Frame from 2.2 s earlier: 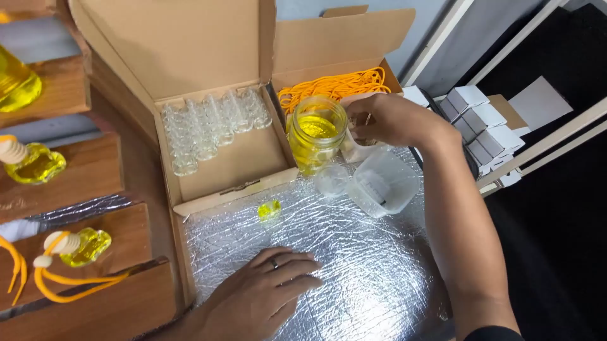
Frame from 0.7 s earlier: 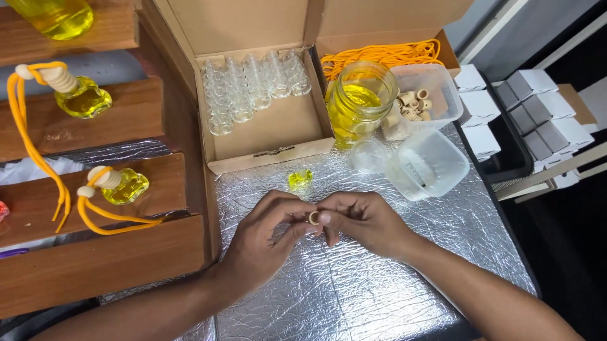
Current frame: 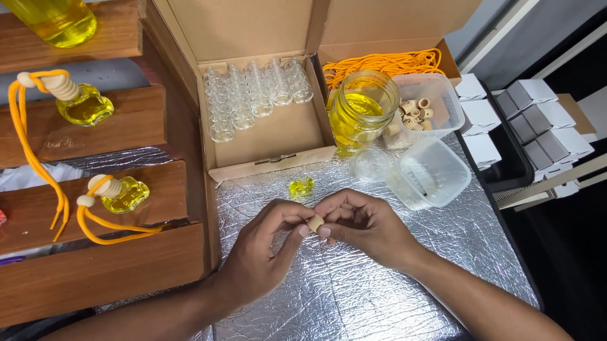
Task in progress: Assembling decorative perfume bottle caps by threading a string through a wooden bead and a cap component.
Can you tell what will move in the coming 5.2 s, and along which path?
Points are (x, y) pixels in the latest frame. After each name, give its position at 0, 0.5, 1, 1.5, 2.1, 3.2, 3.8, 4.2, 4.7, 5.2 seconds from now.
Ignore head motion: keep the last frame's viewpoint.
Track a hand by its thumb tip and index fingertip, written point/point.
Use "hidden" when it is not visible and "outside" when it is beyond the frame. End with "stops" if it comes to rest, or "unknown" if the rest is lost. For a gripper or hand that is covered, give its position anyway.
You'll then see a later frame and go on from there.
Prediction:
ribbed wooden bottle cap: (315, 223) (313, 226) (312, 224) (324, 239) hidden (321, 229) (306, 210) (295, 204) (307, 219) (300, 215)
orange cord: hidden hidden hidden hidden hidden outside (358, 234) (358, 299) (361, 304) (367, 312)
left hand: (307, 232)/(313, 216) (313, 241)/(312, 228) (312, 236)/(313, 217) (317, 247)/(329, 234) (328, 230)/(329, 227) (324, 241)/(328, 224) (306, 222)/(312, 211) (290, 213)/(306, 193) (313, 227)/(318, 217) (296, 218)/(304, 211)
right hand: (323, 234)/(316, 215) (319, 235)/(313, 222) (318, 240)/(314, 229) (368, 222)/(363, 216) (393, 44)/(385, 45) (513, 27)/(497, 19) outside (325, 222)/(331, 229) (324, 232)/(330, 236) (332, 227)/(331, 220)

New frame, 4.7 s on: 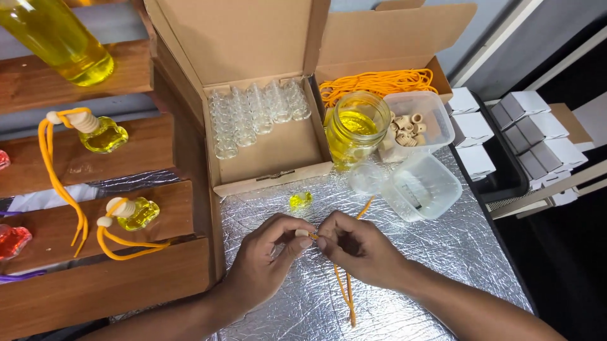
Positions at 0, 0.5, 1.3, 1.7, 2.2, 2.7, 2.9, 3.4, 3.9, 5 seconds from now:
ribbed wooden bottle cap: (302, 234) (295, 230) (300, 230) (303, 228) (307, 240) (309, 248) (309, 246) (311, 251) (305, 237) (307, 234)
orange cord: (352, 313) (358, 320) (356, 319) (356, 319) (363, 318) (365, 321) (366, 318) (369, 320) (364, 309) (357, 314)
left hand: (307, 241)/(312, 232) (292, 233)/(299, 226) (297, 233)/(293, 224) (304, 240)/(303, 223) (307, 252)/(302, 235) (314, 260)/(307, 243) (312, 257)/(305, 240) (315, 263)/(308, 244) (303, 245)/(302, 229) (301, 242)/(300, 233)
right hand: (318, 245)/(324, 249) (326, 241)/(324, 234) (317, 241)/(315, 236) (320, 236)/(319, 234) (316, 237)/(310, 239) (314, 240)/(308, 243) (317, 238)/(312, 244) (316, 243)/(311, 247) (319, 235)/(306, 212) (320, 238)/(311, 226)

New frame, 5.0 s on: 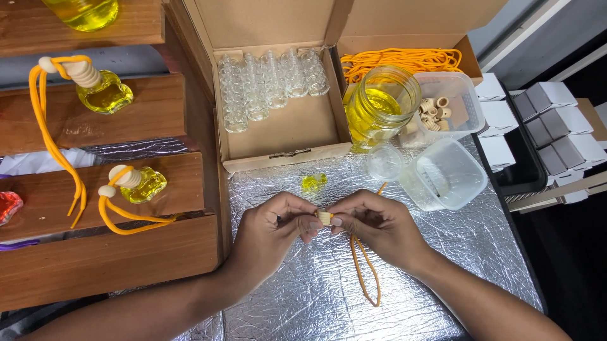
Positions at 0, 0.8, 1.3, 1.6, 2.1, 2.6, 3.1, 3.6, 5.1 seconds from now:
ribbed wooden bottle cap: (324, 219) (323, 218) (332, 216) (331, 216) (336, 210) (337, 211) (332, 221) (332, 224) (339, 219)
orange cord: (376, 305) (379, 305) (379, 298) (378, 298) (371, 290) (367, 281) (365, 286) (364, 288) (361, 227)
left hand: (317, 227)/(316, 218) (314, 219)/(314, 218) (311, 224)/(312, 221) (312, 231)/(310, 224) (312, 225)/(312, 222) (316, 235)/(315, 233) (316, 222)/(321, 219) (321, 227)/(324, 220) (312, 233)/(317, 193)
right hand: (337, 224)/(329, 211) (326, 239)/(324, 216) (334, 226)/(330, 210) (331, 227)/(330, 213) (337, 221)/(335, 207) (340, 220)/(338, 206) (333, 232)/(331, 217) (332, 235)/(331, 221) (336, 231)/(333, 208)

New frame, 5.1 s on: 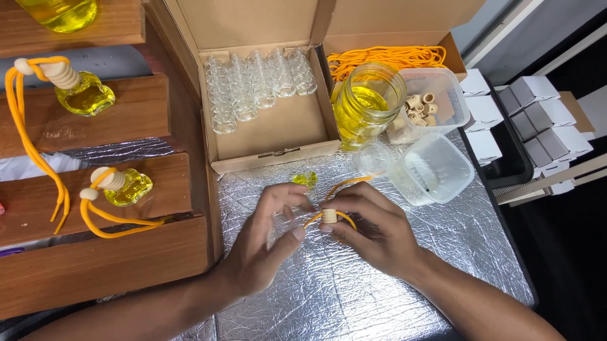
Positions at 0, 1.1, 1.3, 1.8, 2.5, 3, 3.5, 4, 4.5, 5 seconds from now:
ribbed wooden bottle cap: (329, 216) (329, 202) (324, 210) (323, 211) (329, 208) (330, 206) (331, 204) (334, 201) (325, 219) (317, 246)
orange cord: (352, 224) (347, 255) (347, 257) (347, 255) (343, 249) (341, 242) (341, 235) (340, 233) (337, 246) (333, 263)
left hand: (302, 231)/(307, 191) (302, 255)/(306, 263) (290, 207)/(296, 190) (306, 221)/(315, 207) (304, 234)/(318, 203) (302, 243)/(318, 201) (299, 243)/(319, 199) (300, 250)/(320, 197) (296, 216)/(304, 194) (313, 238)/(341, 221)
right hand: (327, 228)/(323, 205) (328, 218)/(325, 194) (325, 222)/(320, 200) (326, 224)/(321, 200) (330, 220)/(327, 196) (331, 217)/(327, 194) (332, 215)/(330, 192) (337, 212)/(333, 190) (325, 229)/(321, 206) (316, 253)/(312, 230)

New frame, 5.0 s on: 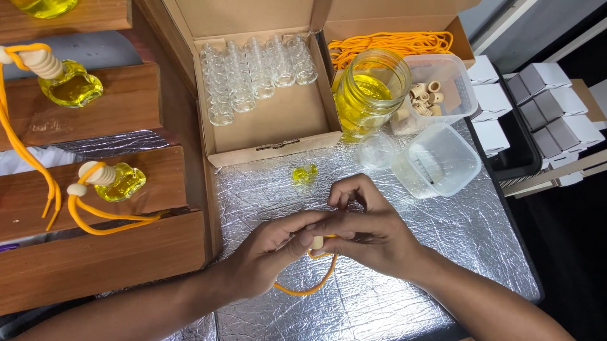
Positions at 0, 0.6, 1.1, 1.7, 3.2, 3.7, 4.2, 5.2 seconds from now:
ribbed wooden bottle cap: (317, 242) (345, 183) (343, 184) (327, 204) (334, 195) (337, 193) (335, 193) (314, 237)
orange cord: (333, 260) (337, 220) (335, 225) (336, 234) (345, 223) (347, 221) (346, 221) (340, 256)
left hand: (312, 235)/(342, 216) (328, 253)/(327, 279) (305, 340)/outside (314, 230)/(314, 206) (311, 229)/(321, 187) (312, 235)/(325, 187) (311, 240)/(322, 187) (311, 231)/(302, 229)
right hand: (316, 249)/(311, 226) (340, 201)/(345, 175) (339, 201)/(342, 175) (329, 220)/(324, 194) (335, 206)/(332, 185) (338, 205)/(336, 183) (337, 204)/(335, 184) (315, 246)/(308, 228)

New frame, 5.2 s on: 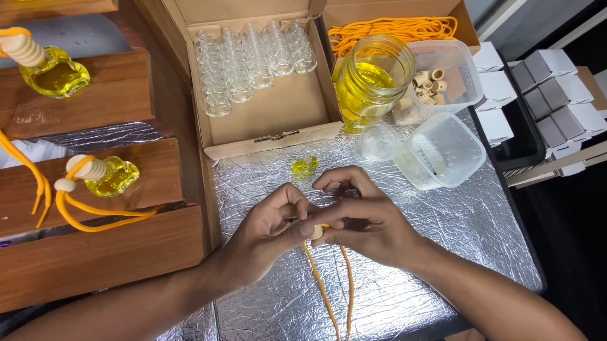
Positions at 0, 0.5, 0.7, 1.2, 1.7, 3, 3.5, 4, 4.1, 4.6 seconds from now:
ribbed wooden bottle cap: (316, 231) (322, 214) (329, 200) (322, 204) (325, 201) (340, 173) (339, 178) (325, 197) stops
orange cord: (342, 251) (319, 240) (321, 225) (315, 236) (327, 230) (339, 212) (344, 212) (338, 199) stops
left hand: (312, 225)/(303, 223) (318, 228)/(308, 221) (322, 237)/(310, 232) (322, 223)/(339, 204) (321, 222)/(348, 221) (346, 310)/outside (312, 248)/(310, 255) (310, 209)/(309, 183) (308, 207)/(309, 186) (306, 208)/(315, 190)
right hand: (316, 241)/(310, 222) (323, 227)/(322, 204) (328, 215)/(326, 192) (323, 219)/(323, 196) (326, 214)/(324, 192) (335, 187)/(339, 168) (336, 193)/(338, 171) (326, 206)/(320, 187) stops

